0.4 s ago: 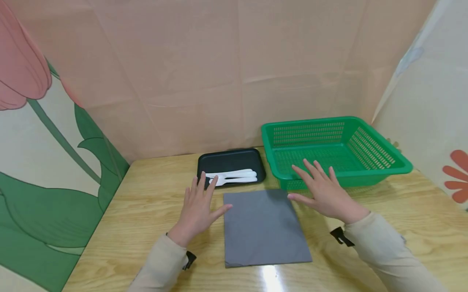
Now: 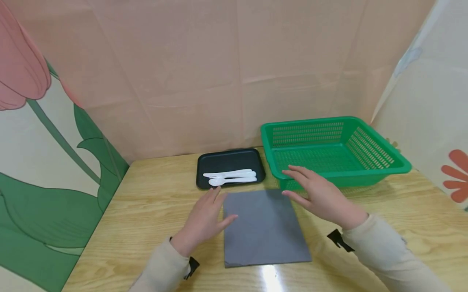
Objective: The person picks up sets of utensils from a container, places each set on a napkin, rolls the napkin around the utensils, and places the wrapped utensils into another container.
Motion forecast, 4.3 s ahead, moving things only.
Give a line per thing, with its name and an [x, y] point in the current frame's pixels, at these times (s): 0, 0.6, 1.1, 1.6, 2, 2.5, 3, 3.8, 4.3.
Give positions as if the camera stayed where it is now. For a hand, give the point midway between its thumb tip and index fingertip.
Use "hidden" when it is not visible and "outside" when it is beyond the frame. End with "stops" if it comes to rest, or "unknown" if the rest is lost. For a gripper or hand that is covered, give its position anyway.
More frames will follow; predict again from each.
left hand: [241, 205] [258, 237] [260, 246] [259, 249] [259, 249] [258, 249] [257, 248] [253, 246] [252, 245]
right hand: [292, 183] [277, 215] [275, 216] [275, 216] [277, 217] [280, 220] [283, 222] [287, 225] [289, 227]

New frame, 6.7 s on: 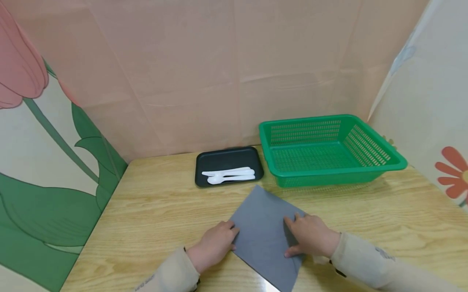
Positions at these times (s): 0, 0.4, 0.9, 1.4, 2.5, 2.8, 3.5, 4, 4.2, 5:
right hand: [295, 239] [297, 241] [298, 241] [298, 241] [297, 236] [292, 227] [276, 204] [263, 196] [259, 192] [249, 182]

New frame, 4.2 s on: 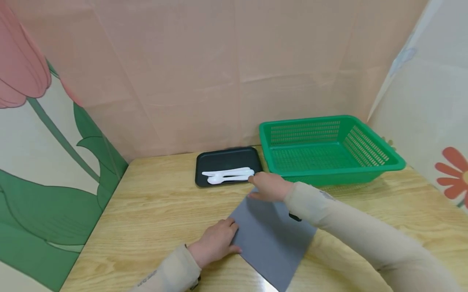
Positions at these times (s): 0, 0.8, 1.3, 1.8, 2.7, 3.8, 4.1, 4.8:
right hand: [259, 192] [249, 182] [245, 180] [244, 178] stops

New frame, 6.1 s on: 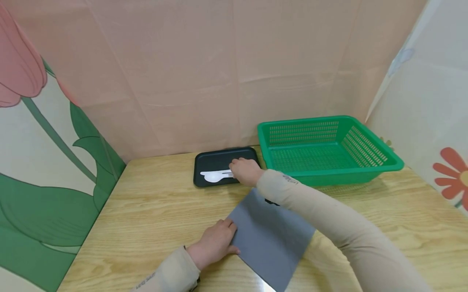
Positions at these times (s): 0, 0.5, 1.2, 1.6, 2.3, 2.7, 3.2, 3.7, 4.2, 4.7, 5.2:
white plastic spoon: [229, 174] [230, 174] [232, 175] [235, 175] [239, 178] [243, 181] [246, 183] [249, 185] [252, 188] [255, 194] [257, 196]
right hand: [242, 175] [244, 175] [246, 176] [248, 177] [253, 179] [257, 182] [260, 184] [263, 187] [265, 191] [268, 196] [269, 199]

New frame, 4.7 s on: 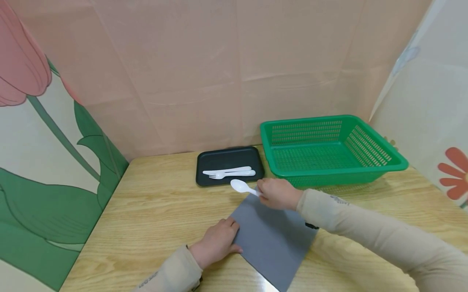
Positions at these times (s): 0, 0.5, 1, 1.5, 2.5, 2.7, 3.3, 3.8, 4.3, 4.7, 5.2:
white plastic spoon: [257, 193] [260, 196] [262, 199] [264, 203] [264, 206] [263, 207] [262, 209] [261, 210] stops
right hand: [271, 196] [272, 198] [273, 201] [274, 205] [274, 210] [275, 210] [272, 211] [269, 213] stops

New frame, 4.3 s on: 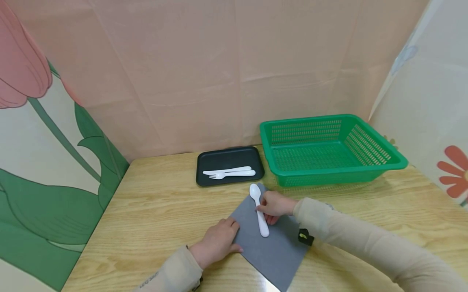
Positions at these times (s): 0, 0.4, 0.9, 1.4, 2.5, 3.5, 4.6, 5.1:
right hand: [268, 212] [267, 211] [267, 212] [267, 212] [267, 212] [266, 207] [257, 188] [252, 183]

